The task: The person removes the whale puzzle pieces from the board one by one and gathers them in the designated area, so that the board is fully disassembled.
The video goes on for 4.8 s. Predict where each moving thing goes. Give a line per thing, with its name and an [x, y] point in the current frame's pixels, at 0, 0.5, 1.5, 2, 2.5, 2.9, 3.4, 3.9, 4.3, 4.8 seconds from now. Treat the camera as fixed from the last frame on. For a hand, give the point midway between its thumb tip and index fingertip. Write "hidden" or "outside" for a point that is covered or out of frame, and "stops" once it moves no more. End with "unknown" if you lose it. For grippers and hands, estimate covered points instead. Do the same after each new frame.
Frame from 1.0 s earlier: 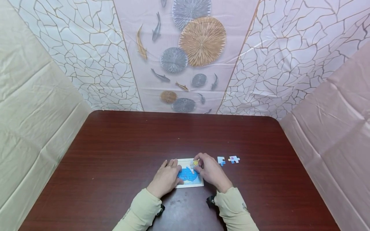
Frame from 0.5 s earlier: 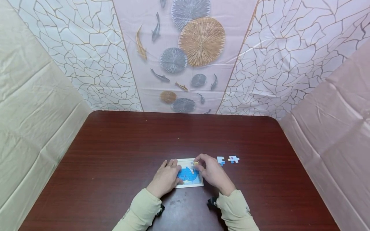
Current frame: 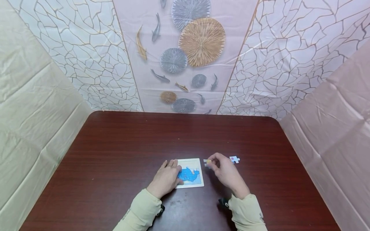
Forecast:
puzzle piece with yellow sun: [208, 162] [224, 156] [244, 156] [247, 159] stops
right hand: [211, 163] [228, 158] [248, 155] [252, 157] [251, 157] stops

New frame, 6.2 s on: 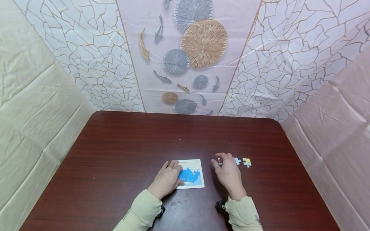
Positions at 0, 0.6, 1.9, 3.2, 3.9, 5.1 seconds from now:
right hand: [218, 158] [197, 167] [186, 174] stops

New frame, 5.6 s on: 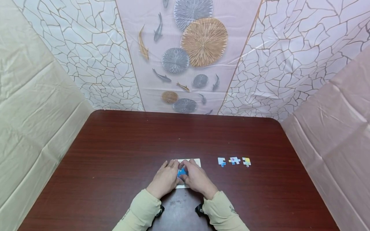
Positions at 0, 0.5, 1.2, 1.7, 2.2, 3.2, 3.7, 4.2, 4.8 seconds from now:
blue whale-head edge puzzle piece: [182, 172] [182, 172] [182, 173] [182, 174] [183, 172] [218, 165] [222, 170] stops
right hand: [184, 171] [185, 171] [186, 172] [186, 173] [187, 170] [222, 163] [227, 167] stops

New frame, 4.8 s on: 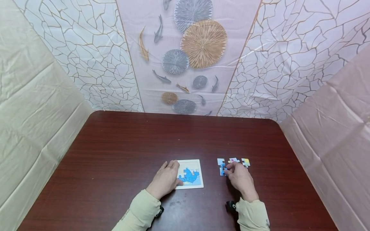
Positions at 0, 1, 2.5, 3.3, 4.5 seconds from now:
right hand: [229, 169] [228, 169] [194, 169] stops

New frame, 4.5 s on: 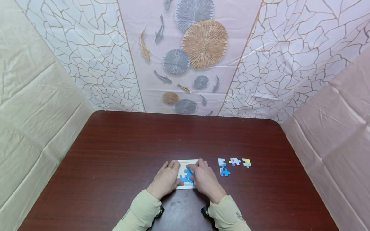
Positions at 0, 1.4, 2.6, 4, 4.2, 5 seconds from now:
blue whale-body puzzle piece: [188, 173] [189, 173] [189, 172] [203, 166] [208, 165] [233, 166]
right hand: [193, 171] [194, 171] [193, 172] [206, 163] [212, 161] [237, 161]

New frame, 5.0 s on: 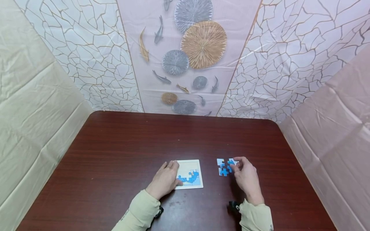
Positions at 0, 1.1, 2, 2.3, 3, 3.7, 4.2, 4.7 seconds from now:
blue whale-body puzzle piece: [231, 166] [231, 173] [231, 175] [231, 175] [232, 175] [233, 174] [237, 173] [236, 171]
right hand: [235, 161] [234, 170] [235, 173] [235, 173] [235, 173] [237, 171] [239, 170] [234, 167]

